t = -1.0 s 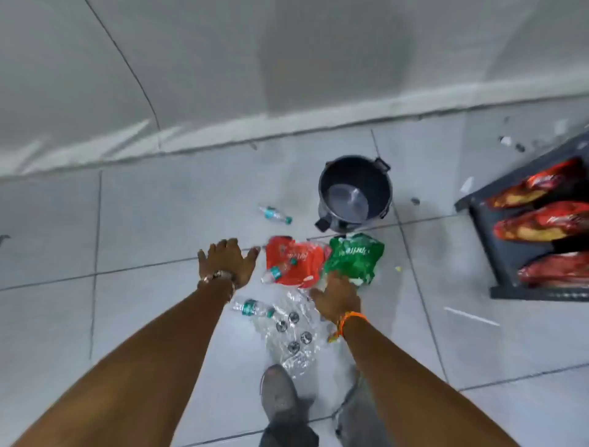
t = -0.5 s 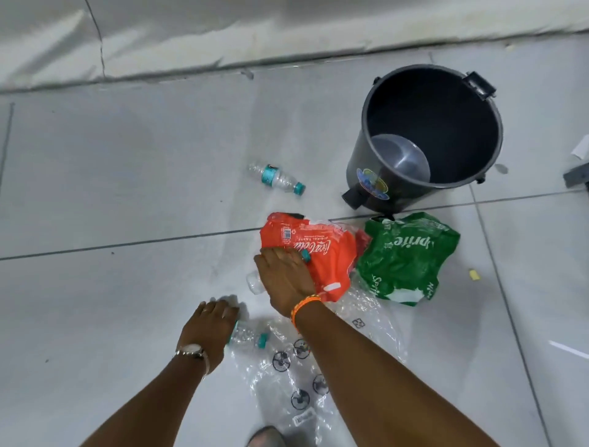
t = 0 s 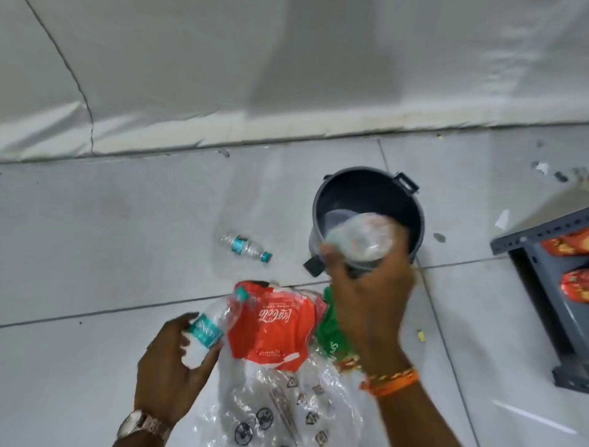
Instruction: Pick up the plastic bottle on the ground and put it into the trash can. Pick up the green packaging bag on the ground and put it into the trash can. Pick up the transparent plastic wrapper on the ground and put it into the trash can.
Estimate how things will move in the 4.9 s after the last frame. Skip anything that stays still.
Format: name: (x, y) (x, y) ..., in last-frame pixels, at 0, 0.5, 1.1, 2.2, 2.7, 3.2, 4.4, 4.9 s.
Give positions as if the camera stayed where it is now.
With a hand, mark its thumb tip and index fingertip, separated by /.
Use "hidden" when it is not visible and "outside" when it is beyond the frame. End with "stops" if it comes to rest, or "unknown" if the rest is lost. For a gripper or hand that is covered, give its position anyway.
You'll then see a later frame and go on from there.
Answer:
small clear bottle with teal label: (362, 238) (395, 240) (395, 240) hidden hidden hidden hidden hidden
small clear bottle with teal label: (212, 324) (403, 220) (403, 220) hidden hidden hidden hidden hidden
green Sprite packaging bag: (331, 332) (331, 332) (384, 326) (372, 228) stops
transparent plastic wrapper: (285, 406) (285, 406) (285, 406) (285, 406) (296, 407) (443, 249) (362, 244) (362, 244)
red Coca-Cola packaging bag: (273, 325) (273, 325) (273, 325) (273, 325) (273, 325) (273, 325) (248, 317) (269, 289)
black pedal trash can: (366, 218) (368, 220) (365, 229) (373, 232) stops
left hand: (223, 348)/(204, 321) (357, 223)/(336, 180) (329, 251)/(321, 238) (341, 269)/(327, 243) (341, 269)/(326, 243) (342, 268)/(327, 243) (222, 321)/(205, 306) (256, 296)/(245, 273)
right hand: (324, 244)/(362, 222) (435, 244)/(465, 241) (390, 338)/(385, 329) (275, 427)/(308, 388) outside/(291, 436) (483, 274)/(516, 241) (234, 333)/(259, 292) (283, 286)/(278, 264)

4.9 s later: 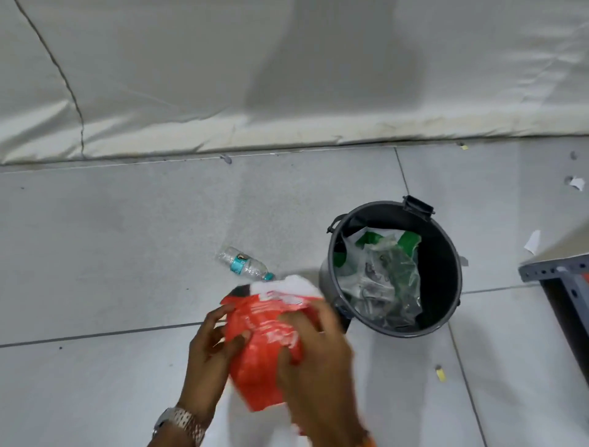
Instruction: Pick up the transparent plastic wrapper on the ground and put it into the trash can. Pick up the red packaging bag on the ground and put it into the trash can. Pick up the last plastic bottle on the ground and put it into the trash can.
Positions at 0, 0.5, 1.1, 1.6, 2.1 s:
small clear bottle with teal label: (244, 265) (244, 265) (241, 263) (254, 260) (368, 262)
red Coca-Cola packaging bag: (269, 339) (365, 270) (376, 265) stops
left hand: (252, 343)/(242, 313) (339, 277)/(335, 236) (242, 322)/(235, 299) (219, 330)/(215, 311) (302, 267)/(306, 248)
right hand: (285, 341)/(280, 309) (346, 288)/(363, 245) (235, 254)/(239, 246) (231, 271)/(252, 248) (359, 282)/(390, 270)

